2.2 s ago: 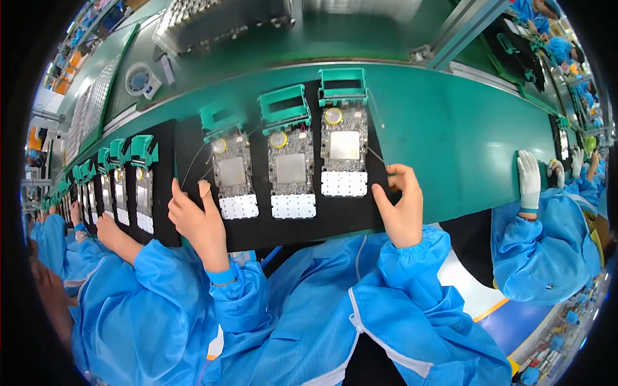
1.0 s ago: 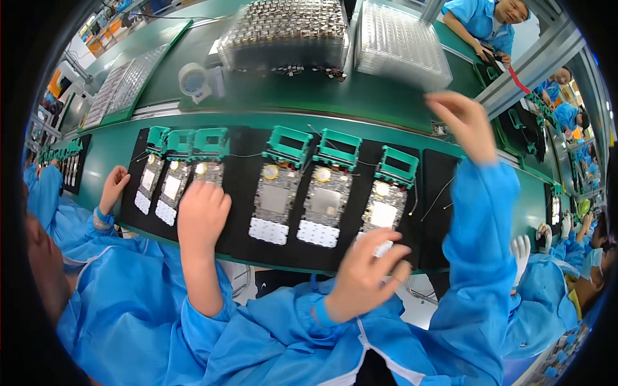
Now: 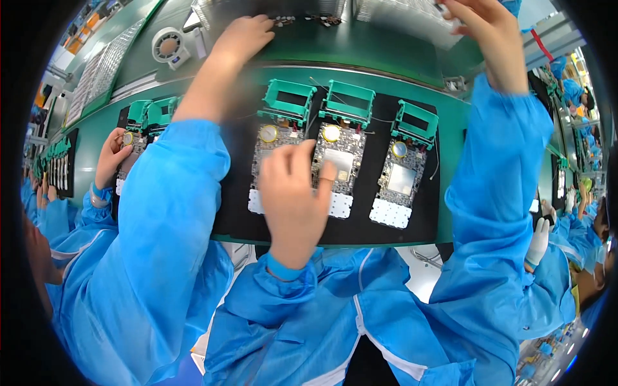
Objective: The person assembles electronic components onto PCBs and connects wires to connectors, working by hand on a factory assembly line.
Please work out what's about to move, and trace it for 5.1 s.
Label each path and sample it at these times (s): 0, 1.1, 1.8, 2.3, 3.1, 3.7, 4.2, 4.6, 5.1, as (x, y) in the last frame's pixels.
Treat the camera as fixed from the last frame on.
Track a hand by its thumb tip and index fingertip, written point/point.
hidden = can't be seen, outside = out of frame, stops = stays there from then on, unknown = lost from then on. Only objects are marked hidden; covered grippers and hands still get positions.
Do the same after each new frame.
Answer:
black mat with three circuit boards: (338, 172) (342, 166) (358, 162) (449, 171) (420, 160) stops
black mat with three circuit boards: (145, 159) (145, 159) (145, 159) (145, 159) (145, 159) (145, 159) (123, 170) (135, 167) (249, 162)
small wired component: (441, 9) (457, 176) (436, 163) (520, 186) (370, 63) (214, 175) (163, 165) (182, 167) (356, 195)
left hand: (327, 167)/(307, 141) (273, 158)/(238, 140) (257, 170)/(238, 146) (391, 174)/(380, 137) (332, 208)/(319, 159) (140, 179)/(128, 172) (106, 177)/(93, 186) (112, 194)/(96, 198) (213, 245)/(187, 213)
right hand: (451, 0)/outside (457, 181)/(455, 169) (440, 169)/(436, 162) (521, 192)/(520, 184) (382, 77)/(373, 63) (218, 177)/(213, 172) (164, 165)/(163, 158) (182, 171)/(184, 162) (364, 197)/(361, 184)

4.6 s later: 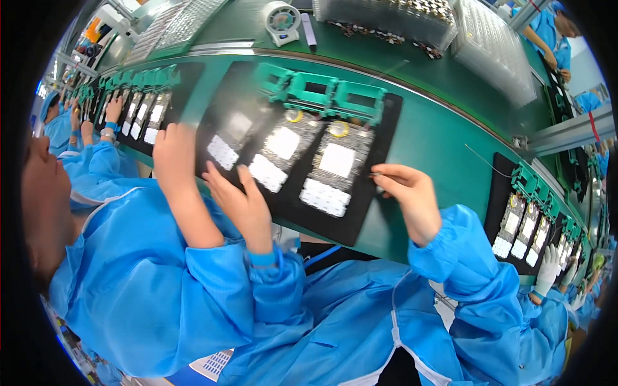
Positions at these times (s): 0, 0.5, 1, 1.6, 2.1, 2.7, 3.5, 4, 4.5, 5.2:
black mat with three circuit boards: (292, 150) (408, 187) (417, 185) stops
small wired component: (375, 176) (488, 234) (462, 193) (461, 157) (458, 154) (454, 157) (454, 159) (456, 156) (455, 162) (455, 162)
small wired component: hidden hidden hidden hidden hidden hidden hidden hidden (431, 44) (510, 70)
left hand: (246, 168)/(211, 163) (388, 254)/(379, 221) (444, 192)/(447, 150) (455, 179)/(446, 153) (453, 172)/(448, 155) (451, 167)/(447, 160) (448, 163)/(445, 158) (452, 164)/(446, 157) (450, 179)/(435, 146) (469, 218)/(473, 193)
right hand: (380, 180)/(375, 171) (493, 237)/(494, 228) (469, 196)/(467, 183) (466, 163)/(464, 152) (463, 159)/(461, 147) (461, 161)/(459, 151) (462, 165)/(459, 155) (463, 161)/(459, 151) (440, 48)/(439, 43) (525, 84)/(509, 78)

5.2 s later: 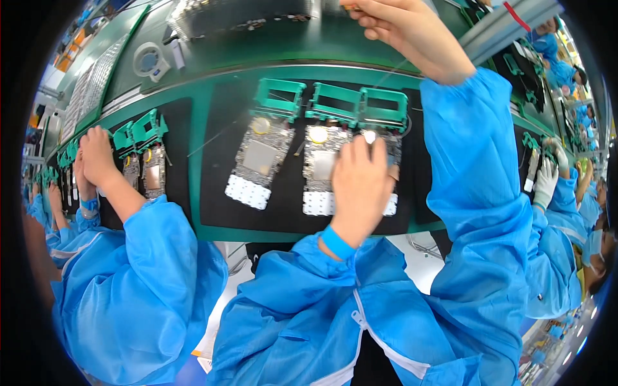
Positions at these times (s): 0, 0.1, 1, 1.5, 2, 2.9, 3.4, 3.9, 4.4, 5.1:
small wired component: (346, 7) (399, 24) (424, 108) (389, 119) stops
left hand: (388, 172)/(379, 146) (385, 166)/(370, 135) (388, 147)/(372, 132) (379, 140)/(375, 129) (383, 135)/(378, 128) stops
right hand: (370, 9)/(352, 15) (426, 36)/(400, 30) (422, 117)/(419, 100) (392, 125)/(390, 116) stops

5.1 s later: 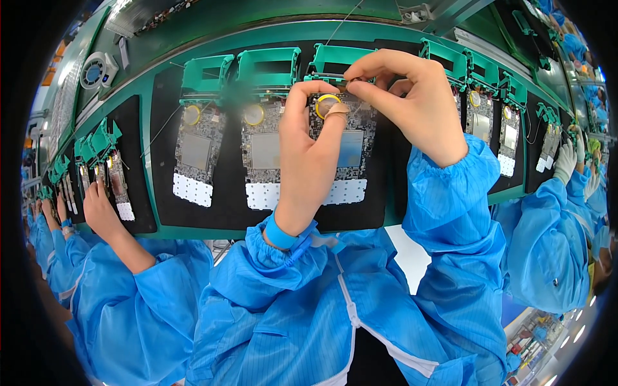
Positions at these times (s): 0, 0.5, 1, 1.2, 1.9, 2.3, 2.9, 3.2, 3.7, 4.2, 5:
small wired component: (347, 82) (345, 82) (343, 98) (346, 96) (353, 95) (354, 96) (355, 95) (358, 94) (353, 97) (346, 97) (342, 101)
left hand: (339, 104)/(336, 91) (338, 103)/(336, 90) (339, 102)/(333, 94) (343, 98)/(335, 95) (361, 110)/(342, 98) (346, 169)/(304, 105) (349, 130)/(327, 87) (353, 120)/(324, 86) (356, 115)/(347, 98) (350, 120)/(339, 102) (345, 122)/(335, 103)
right hand: (355, 89)/(351, 77) (355, 88)/(350, 77) (352, 96)/(342, 86) (355, 96)/(344, 84) (363, 96)/(354, 84) (385, 113)/(371, 86) (367, 101)/(361, 81) (368, 101)/(362, 85) (363, 104)/(358, 89) (359, 105)/(349, 90) (356, 106)/(346, 91)

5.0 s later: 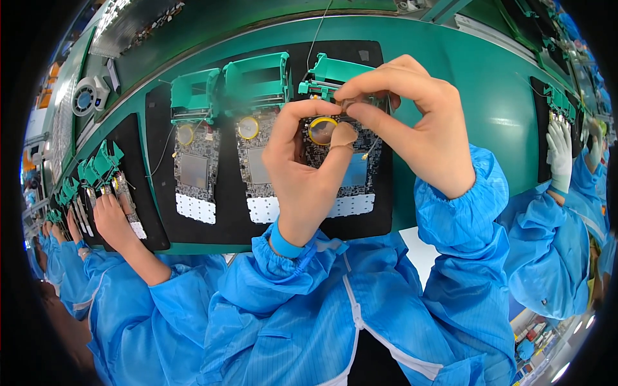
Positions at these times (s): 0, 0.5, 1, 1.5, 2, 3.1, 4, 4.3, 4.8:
black mat with three circuit boards: (267, 151) (267, 151) (267, 151) (267, 151) (267, 151) (293, 149) (239, 158) stops
black mat with three circuit boards: (116, 191) (116, 191) (116, 191) (116, 191) (116, 191) (116, 191) (116, 191) (130, 198) (131, 193)
small wired component: (343, 104) (341, 104) (340, 105) (340, 110) (342, 106) (416, 99) hidden hidden hidden
small wired component: hidden hidden hidden hidden hidden hidden (77, 86) (112, 55) (114, 42)
left hand: (348, 128)/(335, 108) (348, 129)/(331, 110) (349, 133)/(330, 108) (351, 120)/(314, 94) (348, 119)/(303, 114) (200, 204)/(174, 176) (114, 231)/(104, 221) (113, 229)/(107, 221) (102, 197)/(92, 193)
right hand: (358, 110)/(346, 95) (356, 109)/(344, 94) (354, 110)/(342, 95) (359, 114)/(344, 100) (358, 111)/(343, 98) (437, 179)/(453, 157) (98, 93)/(96, 84) (129, 49)/(132, 41) (134, 32)/(133, 27)

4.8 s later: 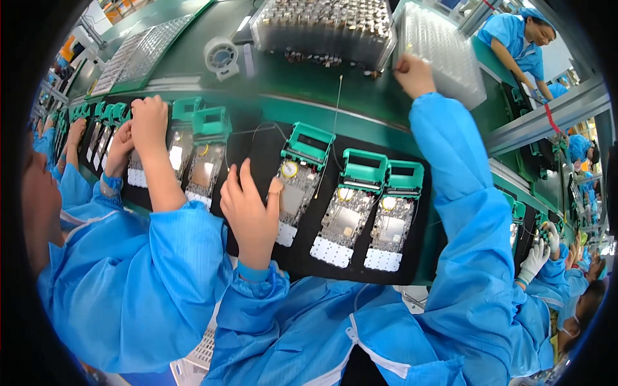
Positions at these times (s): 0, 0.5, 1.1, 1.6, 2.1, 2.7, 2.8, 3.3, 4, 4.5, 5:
small wired component: (397, 68) (447, 130) (421, 204) (367, 187) (365, 185) (363, 187) (361, 189) stops
left hand: (277, 184)/(247, 163) (284, 201)/(260, 177) (363, 219)/(346, 175) (365, 214)/(338, 170) (362, 205)/(356, 185) (360, 204)/(354, 182) (359, 204)/(350, 180) (349, 195)/(343, 179) (362, 197)/(347, 186) (360, 199)/(342, 189) (352, 219)/(332, 184)
right hand: (394, 72)/(397, 68) (452, 131)/(447, 121) (421, 206)/(417, 192) (370, 191)/(364, 180) (370, 190)/(365, 178) (369, 190)/(364, 180) (368, 193)/(363, 184) (369, 195)/(362, 189) (370, 193)/(364, 186) (387, 168)/(376, 152) (361, 67)/(363, 62)

